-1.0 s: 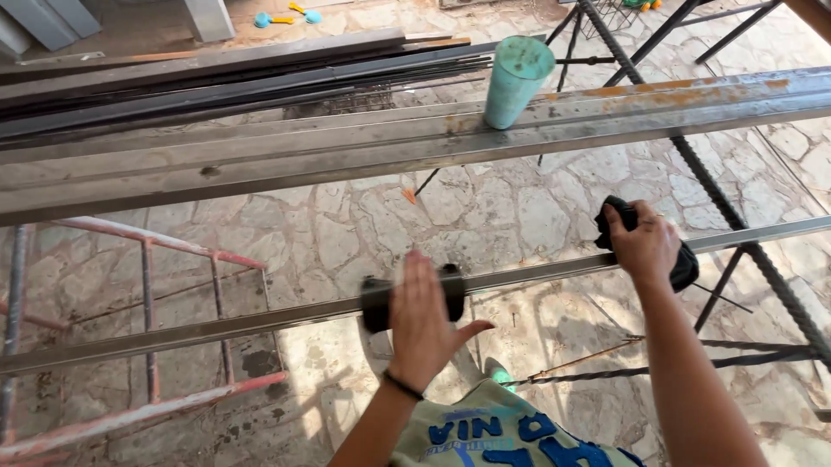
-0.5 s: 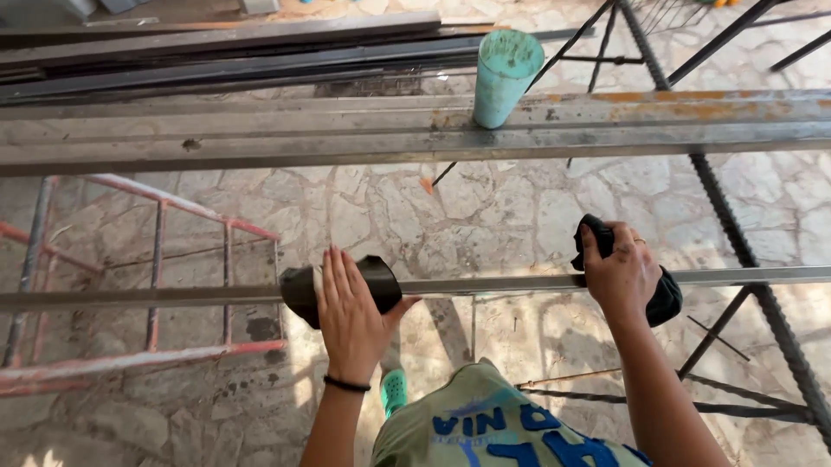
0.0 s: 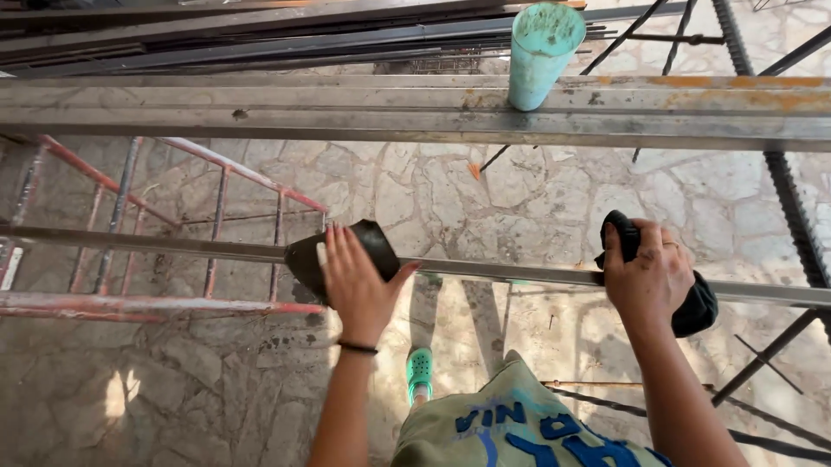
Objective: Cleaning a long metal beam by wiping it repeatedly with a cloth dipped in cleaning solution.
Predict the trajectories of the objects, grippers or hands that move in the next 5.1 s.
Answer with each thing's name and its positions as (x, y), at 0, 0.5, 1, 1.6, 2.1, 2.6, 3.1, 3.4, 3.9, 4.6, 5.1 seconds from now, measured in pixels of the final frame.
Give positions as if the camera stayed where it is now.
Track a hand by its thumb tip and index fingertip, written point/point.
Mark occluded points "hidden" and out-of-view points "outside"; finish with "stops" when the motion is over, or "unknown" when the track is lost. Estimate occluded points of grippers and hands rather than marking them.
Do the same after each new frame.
dark sandpaper sheet: (341, 259) (404, 265) (453, 289) (499, 285) (393, 258) (373, 259) (419, 275) (254, 255) (248, 248) (246, 247) (389, 266)
crumpled black cloth: (656, 272) (656, 274) (659, 273) (655, 272) (661, 274) (659, 269) (659, 273) (659, 270) (714, 274) (371, 248) (577, 249)
left hand: (431, 274)/(362, 228) (493, 302)/(424, 235) (518, 351)/(474, 257) (562, 341)/(520, 244) (476, 313)/(424, 231) (444, 280)/(382, 223) (465, 311)/(426, 242) (309, 246)/(255, 209) (304, 250)/(251, 209) (286, 246)/(255, 214) (432, 322)/(413, 237)
right hand: (613, 231)/(634, 231) (613, 228)/(634, 227) (617, 228)/(637, 230) (616, 227)/(638, 229) (619, 227)/(642, 230) (619, 225)/(642, 229) (618, 227)/(641, 229) (641, 221)/(658, 228) (692, 250)/(704, 246) (344, 245)/(352, 229) (562, 206)/(583, 217)

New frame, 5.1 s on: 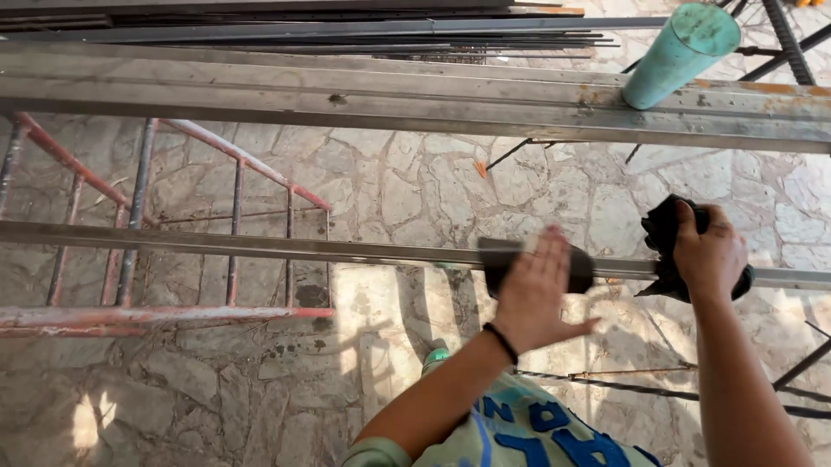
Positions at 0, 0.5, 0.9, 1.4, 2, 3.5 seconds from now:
dark sandpaper sheet: (536, 269) (491, 269) (438, 260) (496, 275) (381, 260) (530, 296)
crumpled black cloth: (691, 249) (688, 249) (688, 254) (682, 249) (687, 252) (624, 327)
left hand: (591, 325)/(555, 238) (546, 317)/(503, 234) (506, 295)/(444, 228) (535, 325)/(501, 244) (486, 291)/(405, 234) (639, 384)/(573, 278)
right hand: (680, 207)/(690, 218) (687, 208)/(694, 219) (684, 206)/(690, 217) (678, 207)/(684, 219) (681, 208)/(684, 217) (786, 362)/(652, 280)

